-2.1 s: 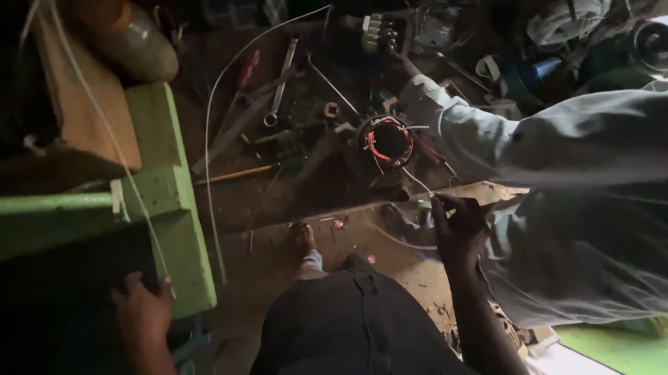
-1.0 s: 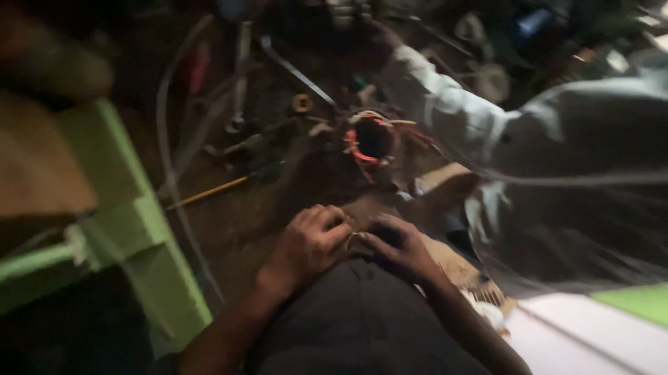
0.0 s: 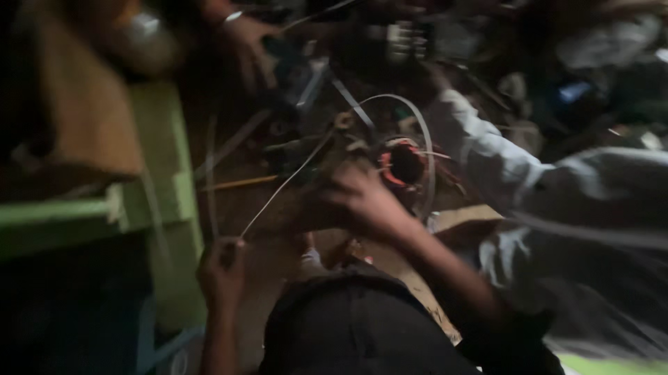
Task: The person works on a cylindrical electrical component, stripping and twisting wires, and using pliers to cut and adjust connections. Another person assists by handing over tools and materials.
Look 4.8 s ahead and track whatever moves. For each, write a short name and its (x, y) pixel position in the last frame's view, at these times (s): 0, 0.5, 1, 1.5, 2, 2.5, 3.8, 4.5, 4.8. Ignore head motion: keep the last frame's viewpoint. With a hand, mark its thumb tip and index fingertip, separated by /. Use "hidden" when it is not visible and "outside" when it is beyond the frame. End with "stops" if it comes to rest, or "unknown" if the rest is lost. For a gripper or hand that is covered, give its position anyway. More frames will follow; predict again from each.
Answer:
long thin white insulation sleeve: (350, 112) (391, 99) (391, 99) (377, 102) (386, 101) (362, 106) (395, 102) (384, 109) (378, 102)
brass-handled scissors: hidden hidden hidden hidden hidden hidden (264, 221) (317, 244) (318, 219)
left hand: (237, 242)/(236, 243) (261, 218)/(258, 215) (263, 214)/(260, 213) (267, 222)/(263, 221) (267, 229)/(263, 228) (245, 228)/(240, 229) (275, 205)/(288, 207) (258, 188)/(281, 187) (285, 187)/(282, 176)
right hand: (346, 213)/(326, 192) (456, 239)/(453, 239) (425, 230)/(432, 227) (374, 230)/(376, 218) (229, 136)/(222, 101) (203, 61)/(208, 59) (269, 229)/(261, 191) (338, 270)/(331, 245) (310, 268)/(310, 237)

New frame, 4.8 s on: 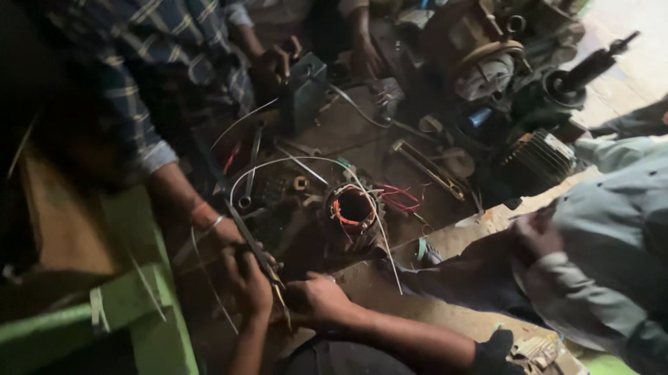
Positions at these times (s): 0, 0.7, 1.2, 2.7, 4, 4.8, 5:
long thin white insulation sleeve: (311, 158) (287, 141) (308, 193) stops
brass-handled scissors: (268, 269) (291, 293) (260, 292) (253, 271) stops
short thin white sleeve piece: hidden hidden hidden (411, 246) (399, 209) (387, 217) (364, 227)
left hand: (248, 252)/(244, 243) (215, 259)/(211, 257) (228, 279)/(214, 269) (366, 243)/(365, 241) (363, 242)/(367, 228) (352, 239)/(354, 226) (344, 241)/(351, 227)
right hand: (282, 325)/(279, 295) (304, 317)/(306, 302) (262, 311)/(275, 298) (403, 262)/(403, 251) (379, 229)/(380, 217) (375, 232)/(375, 217) (361, 243)/(361, 224)

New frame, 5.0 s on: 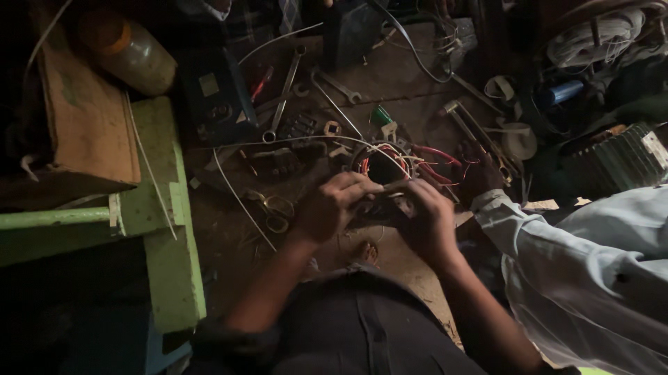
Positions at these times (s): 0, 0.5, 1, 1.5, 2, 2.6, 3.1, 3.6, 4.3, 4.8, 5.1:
long thin white insulation sleeve: (334, 138) (334, 138) (334, 138) (334, 138) (234, 112) (317, 132) (299, 138) stops
brass-handled scissors: (491, 149) (491, 149) (491, 149) (491, 149) (491, 149) (491, 149) (491, 149) (521, 145) (348, 206) (279, 210) (283, 225)
thick cream insulation sleeve: hidden hidden hidden hidden hidden hidden hidden (510, 119) (316, 171) (188, 146) (245, 138)
short thin white sleeve piece: (392, 194) (377, 195) (364, 196) (364, 189) stops
left hand: (366, 201)/(378, 188) (367, 196)/(370, 179) (357, 186)/(351, 181) (334, 233)/(325, 210) (165, 194)/(159, 182) (256, 175)/(254, 175) (244, 220)/(240, 222) (250, 234)/(250, 232) (290, 155)/(299, 144) (124, 134)/(132, 132) (194, 158)/(194, 152)
right hand: (384, 208)/(390, 188) (370, 201)/(380, 178) (382, 261)/(368, 234) (436, 233)/(442, 204) (322, 252)/(296, 216) (418, 253)/(422, 245) (514, 155)/(519, 155) (521, 143)/(529, 142) (376, 227)/(376, 208) (330, 237)/(329, 218) (303, 252)/(304, 234)

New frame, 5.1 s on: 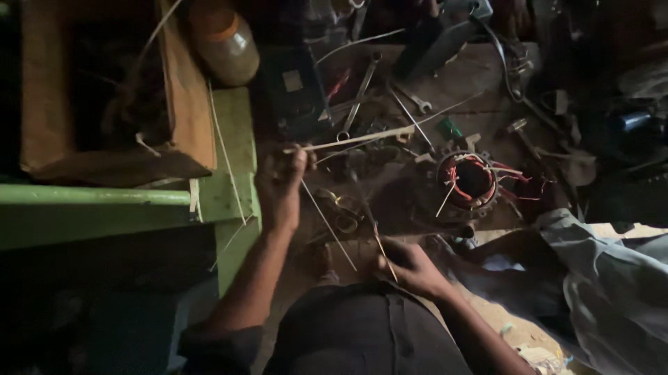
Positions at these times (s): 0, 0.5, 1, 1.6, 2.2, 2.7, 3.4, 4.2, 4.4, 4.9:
brass-handled scissors: (375, 231) (347, 218) (316, 227) (320, 187) (329, 185) stops
thick cream insulation sleeve: (355, 140) (370, 160) hidden hidden hidden hidden hidden hidden hidden hidden
short thick cream sleeve piece: hidden hidden hidden (288, 217) (521, 264) (536, 223) (502, 207) (467, 194) (458, 190) (440, 183)
left hand: (301, 155)/(300, 149) (314, 183)/(311, 177) (273, 206)/(254, 203) (297, 222)/(292, 214) (440, 246)/(455, 227) (516, 229)/(520, 220) (515, 229)/(519, 217) (468, 212)/(487, 199) (476, 200)/(479, 192) (459, 188)/(451, 179)
right hand: (379, 260)/(375, 242) (356, 243)/(347, 231) (318, 243)/(324, 242) (323, 210)/(314, 193) (529, 267)/(534, 247) (549, 236)/(553, 220) (537, 231)/(545, 219) (546, 196)/(553, 183) (526, 143)/(528, 140) (498, 136)/(504, 130)

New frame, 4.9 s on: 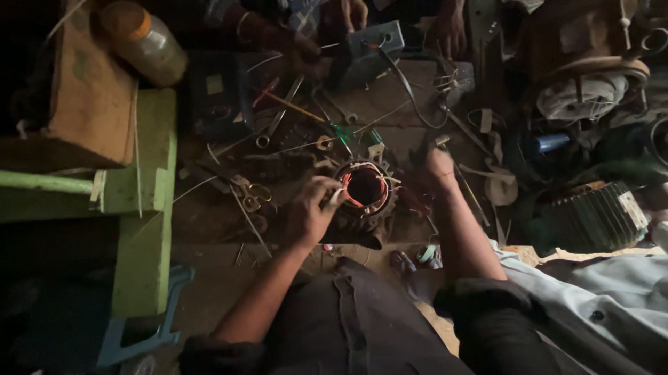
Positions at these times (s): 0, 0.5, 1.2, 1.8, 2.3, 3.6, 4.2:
short thick cream sleeve piece: (341, 191) (332, 198) (328, 208) stops
left hand: (344, 195)/(337, 186) (348, 208)/(337, 187) (294, 245)/(296, 243) (288, 240)/(290, 236) (288, 238)/(288, 236) (290, 246)/(291, 242) (287, 245)/(289, 241)
right hand: (419, 151)/(425, 146) (476, 217)/(471, 198) (330, 262)/(323, 245) (332, 258)/(329, 237) (332, 257)/(330, 238) (328, 259)/(319, 235) (334, 258)/(329, 237)

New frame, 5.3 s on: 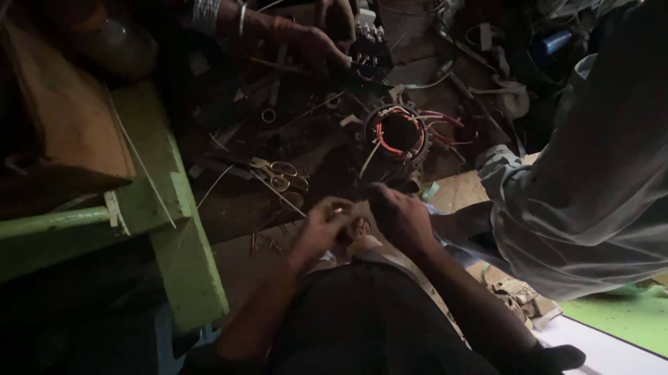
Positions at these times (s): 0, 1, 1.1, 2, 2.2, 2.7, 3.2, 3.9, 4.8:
small dark scraping blade: (361, 191) (360, 186) (348, 199) (344, 201) (340, 202) (343, 200) (347, 197) (357, 184) (366, 199)
left hand: (348, 215)/(349, 209) (332, 209)/(329, 201) (331, 210)/(329, 204) (344, 217)/(339, 214) (331, 207)/(325, 198) (328, 208)/(326, 201) (329, 205)/(331, 203) (337, 201)/(333, 198) (346, 210)/(342, 212)

